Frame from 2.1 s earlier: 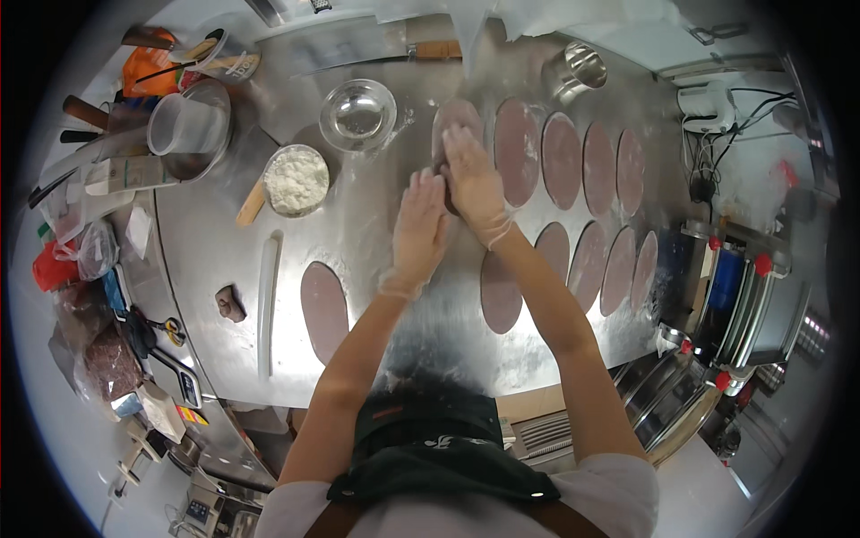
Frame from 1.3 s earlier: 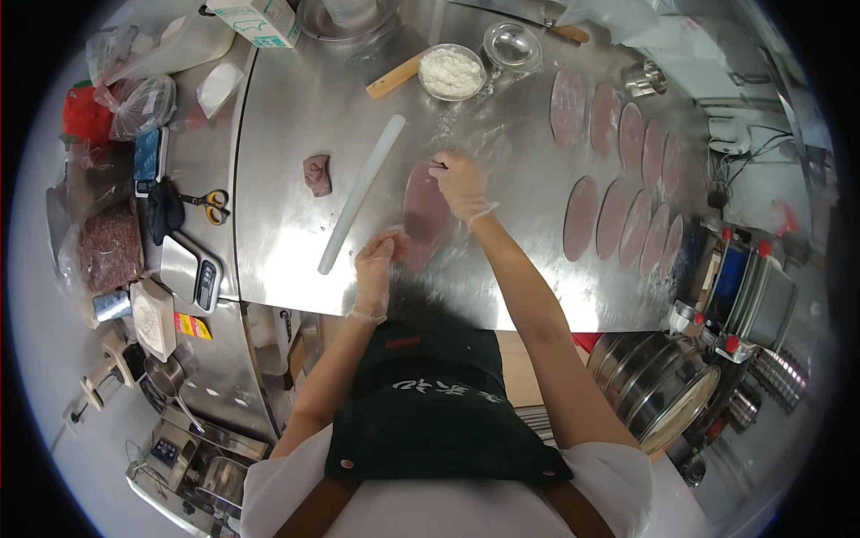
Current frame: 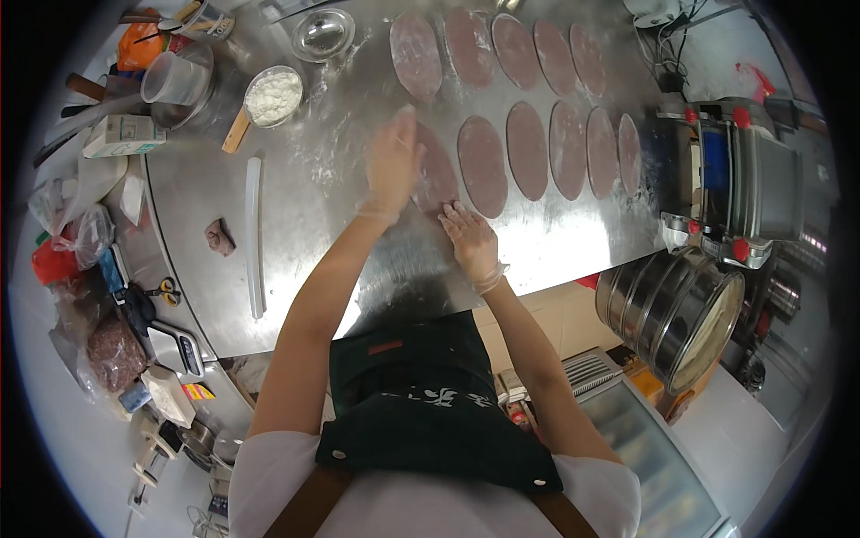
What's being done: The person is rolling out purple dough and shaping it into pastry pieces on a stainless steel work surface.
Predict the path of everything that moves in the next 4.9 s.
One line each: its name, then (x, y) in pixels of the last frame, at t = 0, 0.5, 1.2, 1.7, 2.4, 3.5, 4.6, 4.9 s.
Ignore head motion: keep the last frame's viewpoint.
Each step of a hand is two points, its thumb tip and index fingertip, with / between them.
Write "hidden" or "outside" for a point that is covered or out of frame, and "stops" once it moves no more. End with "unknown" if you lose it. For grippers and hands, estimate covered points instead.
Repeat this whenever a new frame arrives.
flat oval purple dough sheet: (431, 171) (441, 253) (423, 182) (436, 178) stops
small lump of purple dough: (220, 237) (220, 237) (220, 237) (220, 237) (268, 248) (320, 253) stops
white rolling pin: (254, 238) (254, 238) (254, 238) (254, 238) (428, 247) stops
left hand: (423, 154)/(414, 120) (429, 270)/(436, 256) (430, 230)/(430, 228) (230, 235)/(207, 239) (290, 247)/(277, 227) (319, 252)/(310, 232) (335, 280)/(332, 258) (335, 284)/(332, 263)
right hand: (452, 229)/(445, 216) (456, 234)/(445, 225) (435, 162)/(431, 134) (321, 213)/(298, 199) (446, 285)/(449, 262) (337, 256)/(344, 244) (332, 219)/(331, 205) (326, 219)/(331, 206)

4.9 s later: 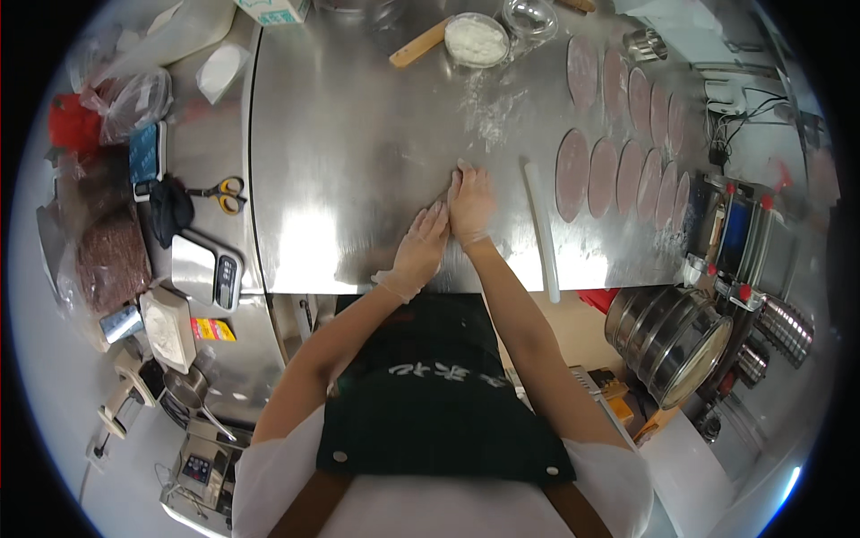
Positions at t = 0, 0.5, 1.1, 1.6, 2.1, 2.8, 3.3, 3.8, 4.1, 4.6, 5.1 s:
small lump of purple dough: (450, 204) (461, 208) (455, 211) (456, 219) (444, 213) (443, 203) (459, 203) (461, 213) (470, 207) (474, 218) (454, 209)
left hand: (443, 238)/(450, 217) (454, 203)/(458, 188) (442, 235)/(454, 220) (459, 229)/(455, 209) (449, 225)/(447, 205) (449, 211)/(449, 197) (456, 209)/(453, 204) (454, 224)/(455, 218) (459, 212)/(463, 200) (458, 215)/(465, 201) (439, 224)/(455, 204)
right hand: (455, 173)/(462, 164) (477, 191)/(476, 186) (466, 185)/(473, 172) (469, 197)/(467, 196) (423, 168)/(435, 162) (441, 170)/(456, 179) (467, 167)/(473, 179) (467, 184)/(474, 187) (484, 185)/(483, 185) (496, 201)/(491, 201) (467, 193)/(479, 184)

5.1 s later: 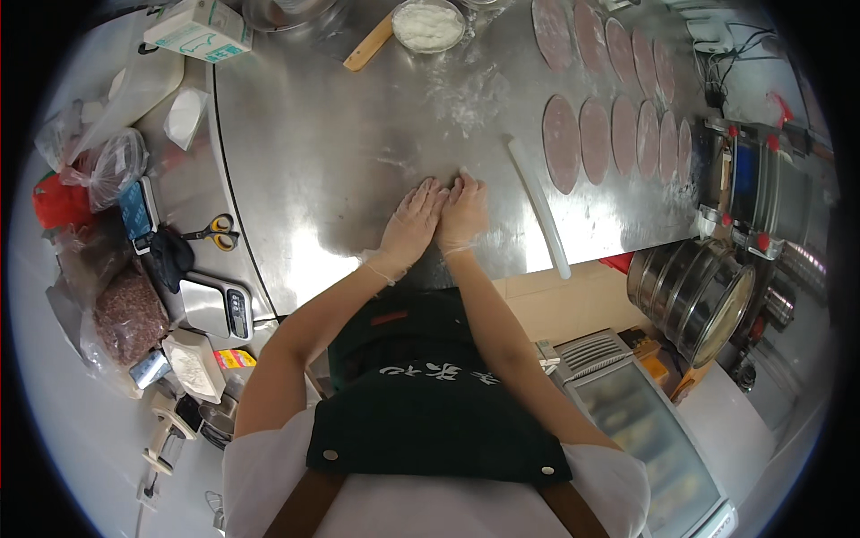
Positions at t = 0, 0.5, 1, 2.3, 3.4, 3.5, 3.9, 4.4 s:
small lump of purple dough: (442, 202) (451, 209) (436, 206) (462, 193) (461, 231) (460, 229) (439, 197) (446, 215)
left hand: (433, 217)/(445, 194) (445, 227)/(445, 207) (444, 213)/(433, 195) (460, 203)/(461, 185) (458, 247)/(464, 219) (456, 242)/(461, 213) (442, 213)/(442, 182) (442, 229)/(449, 204)
right hand: (456, 180)/(467, 169) (470, 192)/(465, 193) (413, 156)/(428, 156) (473, 162)/(480, 170) (477, 203)/(480, 210) (477, 199)/(479, 209) (455, 166)/(460, 176) (455, 192)/(461, 199)

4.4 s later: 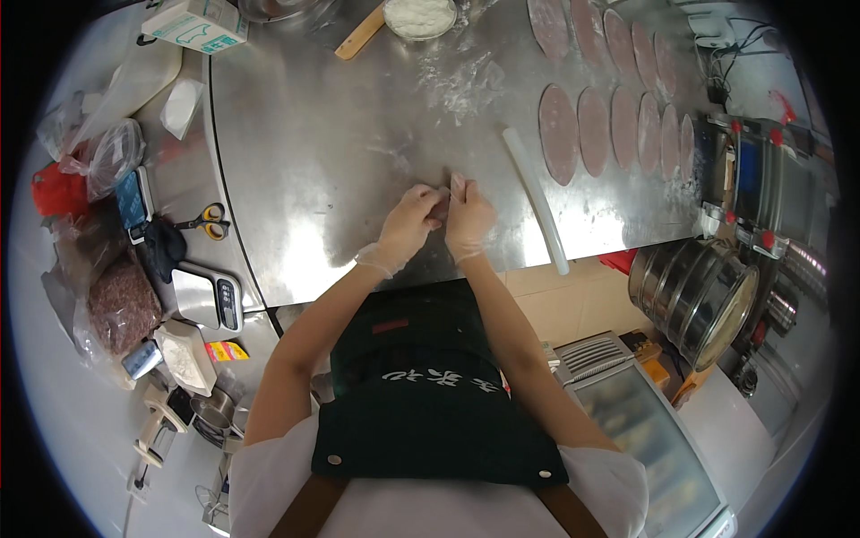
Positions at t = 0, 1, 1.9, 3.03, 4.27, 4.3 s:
small lump of purple dough: (439, 207) (469, 204) (467, 223) (469, 225) (441, 170) (414, 185)
left hand: (435, 221)/(442, 195) (479, 212)/(436, 158) (495, 259)/(460, 158) (486, 212)/(480, 164) (418, 173)/(364, 145) (435, 171)/(385, 137)
right hand: (449, 183)/(456, 190) (493, 191)/(466, 161) (497, 199)/(441, 175) (493, 186)/(442, 169) (439, 189)/(460, 150) (460, 190)/(482, 153)

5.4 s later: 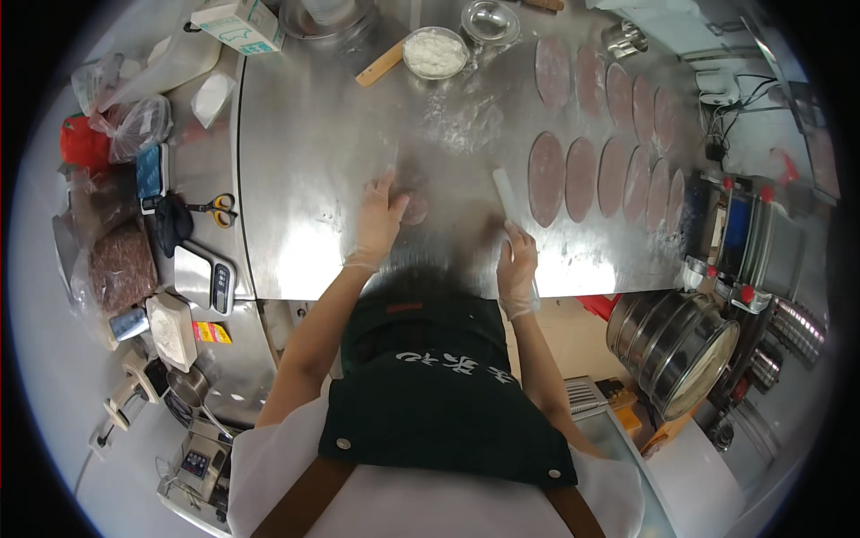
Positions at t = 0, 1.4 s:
small lump of purple dough: (411, 207) (392, 206)
left hand: (417, 207)/(397, 170) (431, 204)/(418, 154)
right hand: (502, 241)/(506, 219) (526, 263)/(539, 252)

